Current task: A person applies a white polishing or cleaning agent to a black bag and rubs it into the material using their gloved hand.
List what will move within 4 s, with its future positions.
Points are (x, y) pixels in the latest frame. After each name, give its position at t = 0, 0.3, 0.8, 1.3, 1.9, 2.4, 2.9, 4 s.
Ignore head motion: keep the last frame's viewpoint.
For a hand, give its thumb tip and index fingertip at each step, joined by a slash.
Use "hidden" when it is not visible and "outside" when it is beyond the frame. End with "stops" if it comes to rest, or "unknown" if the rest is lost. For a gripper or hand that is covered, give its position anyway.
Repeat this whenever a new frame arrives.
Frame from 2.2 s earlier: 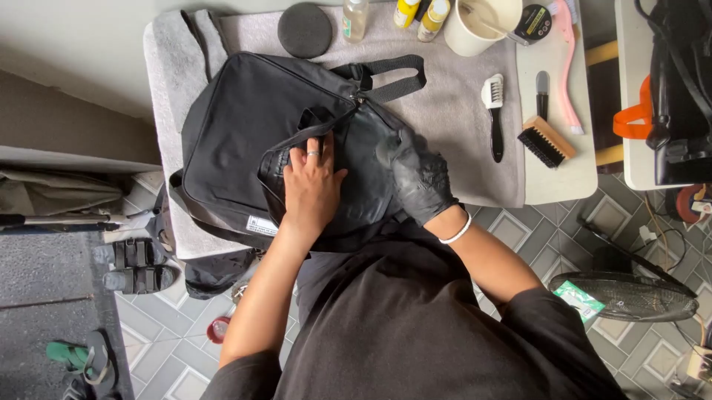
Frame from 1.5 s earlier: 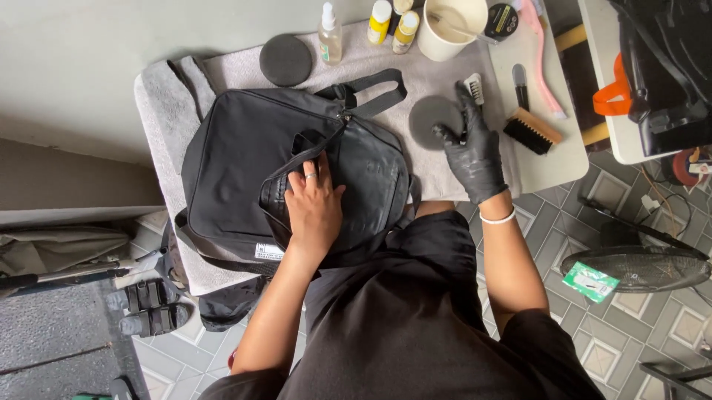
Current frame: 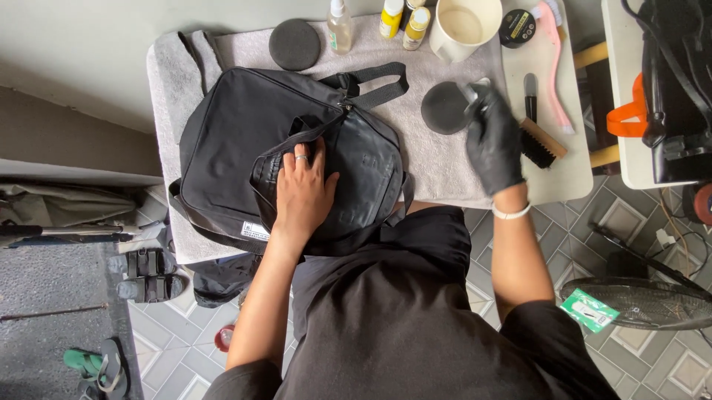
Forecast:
toothbrush with white bristles: (477, 100) (391, 155) (400, 156) (392, 152) (382, 136) (375, 138) (394, 164) (392, 161)
right hand: (479, 110)/(469, 92) (407, 174)/(392, 157) (415, 172)/(405, 167) (403, 161)/(400, 165) (392, 149)/(394, 154) (388, 152)/(387, 152) (407, 174)/(399, 168) (408, 175)/(395, 166)

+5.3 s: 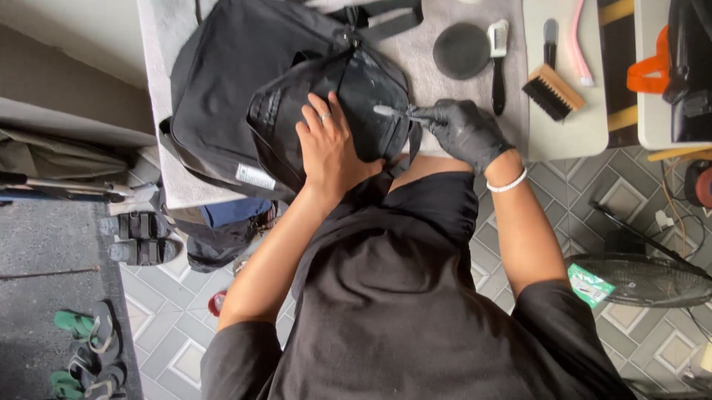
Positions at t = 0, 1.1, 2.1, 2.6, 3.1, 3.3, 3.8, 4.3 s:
left hand: (382, 171)/(332, 96) (390, 162)/(329, 93) (391, 162)/(329, 94) (390, 161)/(330, 94) (389, 162)/(330, 94) (395, 162)/(329, 94) stops
right hand: (429, 120)/(419, 112) (431, 150)/(417, 114) stops

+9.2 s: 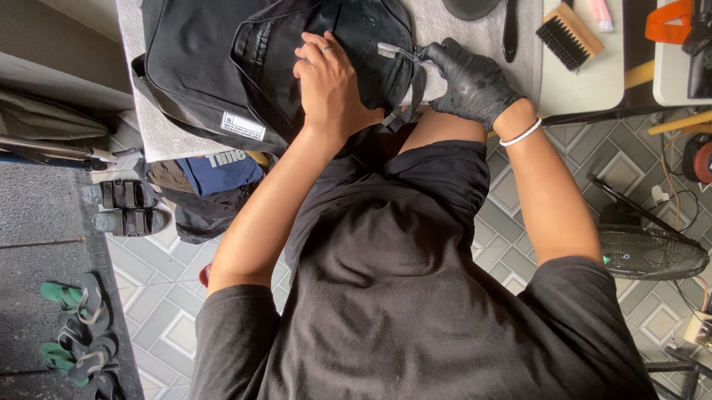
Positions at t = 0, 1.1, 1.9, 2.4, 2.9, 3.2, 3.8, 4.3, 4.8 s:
toothbrush with white bristles: (413, 56) (421, 45) (429, 32) (431, 32) (435, 31) (433, 32) (428, 38) stops
right hand: (431, 103)/(423, 60) (436, 56)/(423, 40) (448, 45)/(433, 25) (451, 46)/(436, 26) (454, 43)/(438, 24) (457, 42)/(441, 21) (450, 50)/(434, 28) (450, 51)/(434, 28) (444, 53)/(430, 33)

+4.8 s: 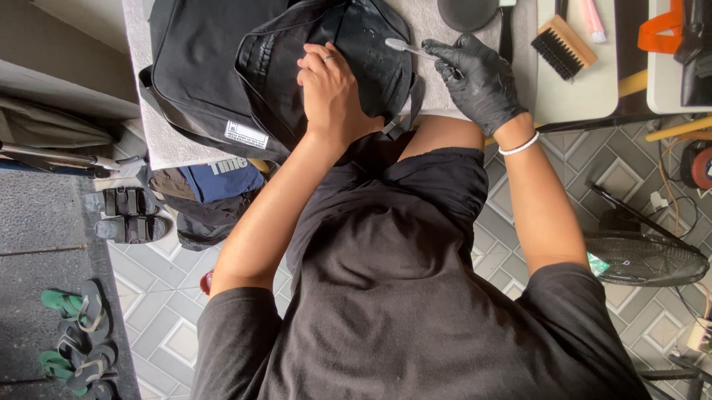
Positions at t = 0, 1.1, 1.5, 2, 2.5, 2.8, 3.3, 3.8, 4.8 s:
toothbrush with white bristles: (423, 52) (411, 58) stops
right hand: (442, 62)/(427, 43) (427, 66)/(421, 55) (429, 64)/(418, 52) (426, 68)/(417, 55) (425, 69)/(421, 58) stops

